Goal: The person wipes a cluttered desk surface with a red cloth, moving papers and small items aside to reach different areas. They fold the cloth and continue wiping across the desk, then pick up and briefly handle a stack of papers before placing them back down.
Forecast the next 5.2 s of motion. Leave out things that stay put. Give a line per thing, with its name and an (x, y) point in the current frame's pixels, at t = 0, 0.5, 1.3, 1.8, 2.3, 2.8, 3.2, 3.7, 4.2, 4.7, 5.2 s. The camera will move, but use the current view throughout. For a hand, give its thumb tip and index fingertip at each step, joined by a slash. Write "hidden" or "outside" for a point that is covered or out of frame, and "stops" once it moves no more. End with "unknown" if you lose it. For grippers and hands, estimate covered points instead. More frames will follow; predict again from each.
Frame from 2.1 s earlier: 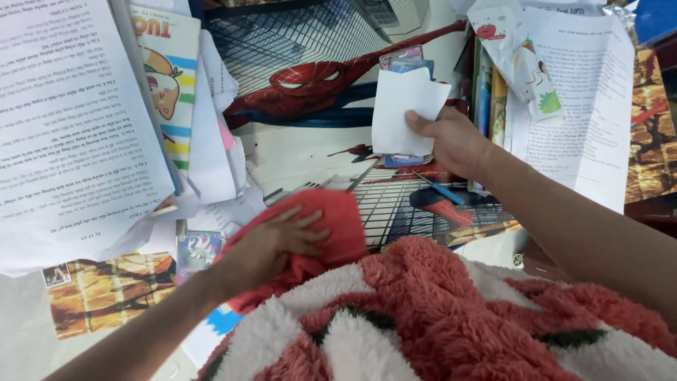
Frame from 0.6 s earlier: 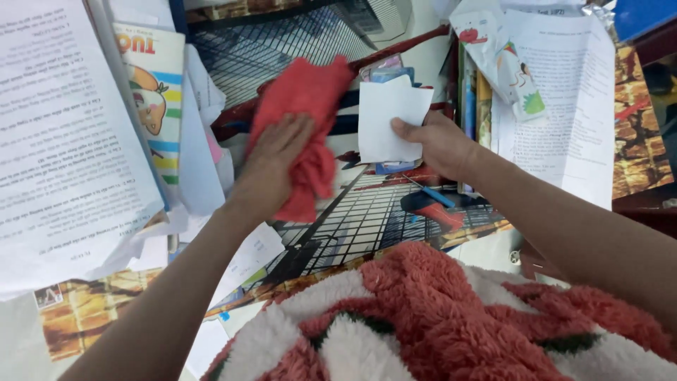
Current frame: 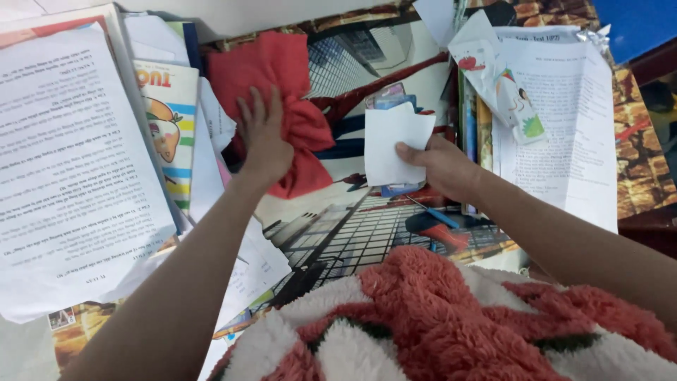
red cloth: (273, 106) (284, 109) (278, 116) (329, 135) (274, 99) (331, 135) (360, 194) (343, 162) (358, 119) (347, 129) (326, 78)
bunch of trading cards with white paper slip: (397, 143) (393, 142) (393, 144) (395, 141) (396, 143) (392, 142) (352, 152) (266, 154) stops
left hand: (282, 146)/(276, 90) (326, 129)/(264, 69) (282, 114)/(257, 83) (345, 149)/(350, 119) (291, 83)/(267, 62) (339, 113)/(350, 111) (361, 158)/(353, 154) (273, 154)/(262, 160) (275, 157)/(265, 164) (274, 156)/(265, 166) (272, 161)/(261, 161)
right hand: (393, 143)/(390, 141) (395, 145)/(392, 137) (396, 147)/(391, 139) (395, 143)/(388, 144) (397, 145)/(392, 145) (390, 145)/(388, 146) (354, 155)/(360, 149) (342, 182)/(345, 138) (374, 126)/(364, 84) (318, 174)/(327, 117) (330, 101)/(313, 53)

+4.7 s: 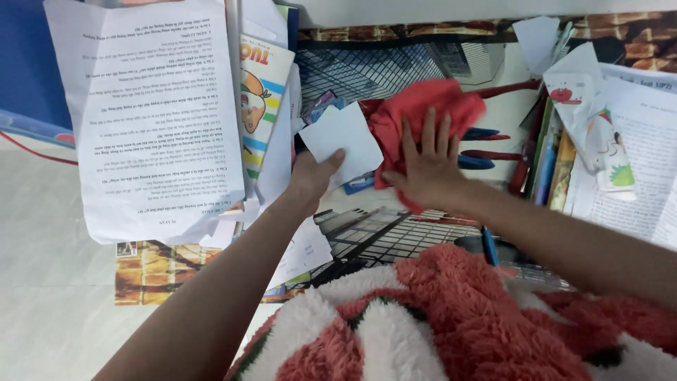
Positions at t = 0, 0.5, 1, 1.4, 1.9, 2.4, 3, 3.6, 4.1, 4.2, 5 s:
red cloth: (423, 135) (416, 82) (468, 91) (439, 154) (481, 140) (440, 136) (447, 147) (438, 141) (431, 167) (438, 167) (454, 151)
bunch of trading cards with white paper slip: (342, 144) (341, 144) (344, 144) (343, 143) (350, 144) (242, 67) (169, 107) stops
left hand: (346, 146)/(332, 154) (343, 151)/(329, 148) (345, 148)/(329, 150) (347, 147)/(333, 153) (350, 152)/(337, 148) (241, 88)/(233, 76) (398, 120)/(398, 94) (387, 124)/(371, 134) (405, 108)/(382, 129) (409, 125)/(375, 134) (397, 156)/(362, 152)
right hand: (382, 172)/(404, 119) (412, 105)/(405, 55) (443, 117)/(482, 76) (428, 203)/(433, 157) (510, 123)/(488, 102) (501, 124)/(478, 103) (480, 134)/(467, 106) (509, 135)/(509, 114) (541, 96)/(524, 99) (543, 94)/(527, 95) (530, 121)/(540, 96)

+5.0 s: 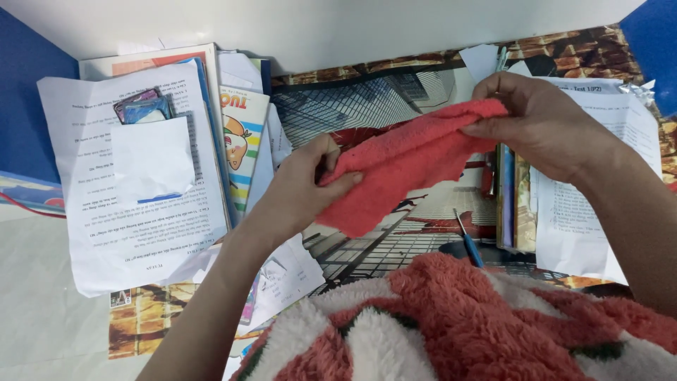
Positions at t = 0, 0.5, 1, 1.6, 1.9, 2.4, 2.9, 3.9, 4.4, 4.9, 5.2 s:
red cloth: (402, 161) (405, 155) (393, 195) (383, 171) (389, 175) (391, 158) (387, 158) (420, 118) (383, 149) (397, 89) (428, 106)
left hand: (358, 173)/(326, 172) (366, 173)/(348, 163) (380, 183)/(371, 178) (368, 151)/(394, 155) (372, 153)/(396, 144) (338, 232)/(323, 169) (330, 257)/(322, 167) stops
right hand: (466, 130)/(469, 109) (458, 149)/(457, 133) (432, 172)/(415, 167) (403, 192)/(372, 178) (413, 179)/(378, 144) (416, 198)/(385, 178) (391, 199)/(371, 171) (415, 154)/(406, 122) (373, 193)/(372, 155) (406, 126)/(381, 86) (425, 154)/(427, 121)

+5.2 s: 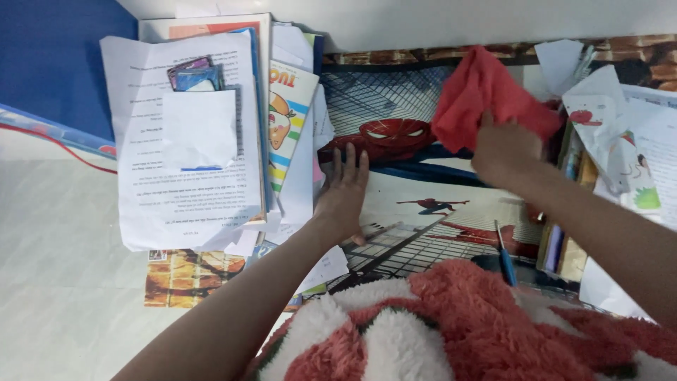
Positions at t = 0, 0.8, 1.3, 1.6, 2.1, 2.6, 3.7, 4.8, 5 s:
red cloth: (489, 102) (510, 77) (419, 85) (406, 132) (453, 135) (410, 163) (396, 76) (365, 262) (365, 262)
left hand: (362, 245)/(366, 155) (363, 248)/(364, 155) (363, 247)/(365, 155) (362, 249)/(365, 160) (364, 245)/(366, 155) (365, 245)/(363, 158) (395, 131)/(408, 105) (335, 214)/(347, 219) (353, 204)/(364, 203)
right hand: (476, 154)/(484, 118) (474, 128)/(488, 105) (397, 140)/(397, 86) (440, 166)/(399, 145) (456, 184)/(451, 173) (435, 162)/(424, 146) (486, 208)/(478, 152) (607, 155)/(650, 139) (606, 157)/(646, 150)

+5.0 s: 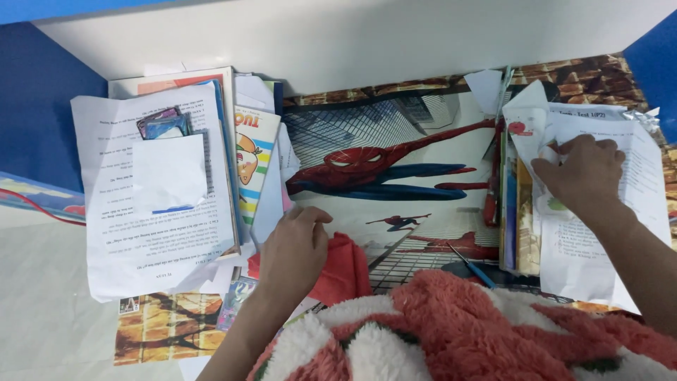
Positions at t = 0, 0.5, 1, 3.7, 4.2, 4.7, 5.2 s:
white wrapper with cartoon print: (534, 138) (391, 200) (334, 210) (350, 204) (351, 203) (306, 196) (306, 196)
stack of test papers and books: (587, 203) (587, 203) (586, 205) hidden (534, 206) (429, 196) (403, 200)
left hand: (318, 224)/(330, 223) (400, 191)/(382, 205) (334, 201)/(312, 183) (356, 232)/(365, 223) (369, 237)/(378, 228) (390, 199)/(354, 196) (374, 193)/(334, 195)
right hand: (534, 162)/(565, 153) (390, 218)/(399, 208) (504, 146)/(529, 117) unknown

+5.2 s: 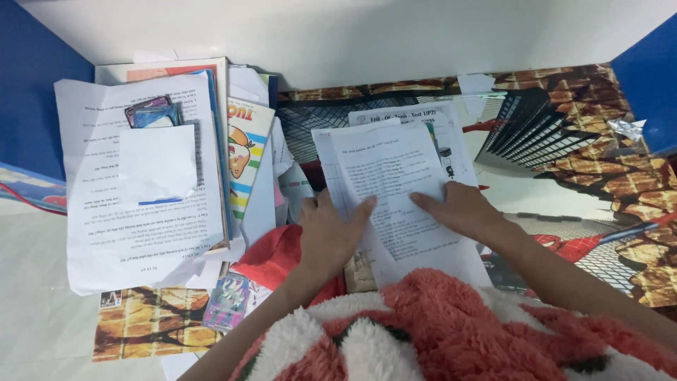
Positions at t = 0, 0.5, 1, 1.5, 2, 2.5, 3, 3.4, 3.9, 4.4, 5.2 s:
stack of test papers and books: (397, 201) (399, 199) (401, 197) (406, 197) (406, 198) (413, 195) (403, 198) (395, 198) (392, 197) (396, 195) (406, 178)
left hand: (369, 194)/(329, 195) (331, 205)/(335, 183) (349, 203)/(333, 200) (381, 211)/(372, 203) (378, 192)/(375, 200) (379, 224)/(368, 195) (361, 232)/(339, 209) (351, 224)/(329, 204) (350, 225)/(326, 210) (344, 204)/(323, 201) (340, 162)/(359, 172)
right hand: (408, 194)/(441, 194) (428, 199)/(449, 197) (431, 201)/(455, 196) (446, 196)/(457, 199) (427, 197)/(451, 199) (428, 198)/(451, 189) (434, 200)/(452, 186) (430, 202)/(443, 184) (428, 205)/(448, 194) (405, 204)/(409, 191) (433, 174)/(423, 172)

